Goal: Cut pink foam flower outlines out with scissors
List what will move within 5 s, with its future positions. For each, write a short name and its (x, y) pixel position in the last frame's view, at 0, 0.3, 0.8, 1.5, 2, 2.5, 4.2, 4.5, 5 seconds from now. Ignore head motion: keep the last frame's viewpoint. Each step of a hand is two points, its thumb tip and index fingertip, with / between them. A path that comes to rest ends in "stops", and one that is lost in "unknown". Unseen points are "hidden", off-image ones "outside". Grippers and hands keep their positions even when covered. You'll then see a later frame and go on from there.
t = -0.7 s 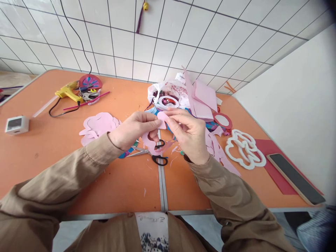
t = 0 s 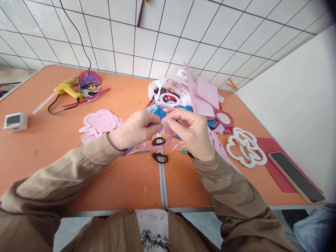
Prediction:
pink foam flower outline: (162, 131) (160, 121) (158, 130) (163, 119) (160, 119) (157, 118) (134, 105) (132, 105) (137, 110)
black-handled scissors: (150, 150) (150, 150) (150, 150) (150, 150) (150, 150) (150, 150) hidden (175, 133) (159, 116)
left hand: (162, 127)/(153, 136) (172, 108)/(163, 125) (164, 129)/(162, 133) (167, 126)/(162, 131) (171, 121)/(163, 128) (167, 118)/(157, 127) (142, 93)/(126, 110) (141, 92)/(128, 110) (156, 100)/(143, 120)
right hand: (166, 118)/(165, 126) (170, 114)/(169, 117) (166, 120)/(164, 123) (174, 113)/(174, 116) (172, 114)/(172, 117) (179, 109)/(171, 116) unknown

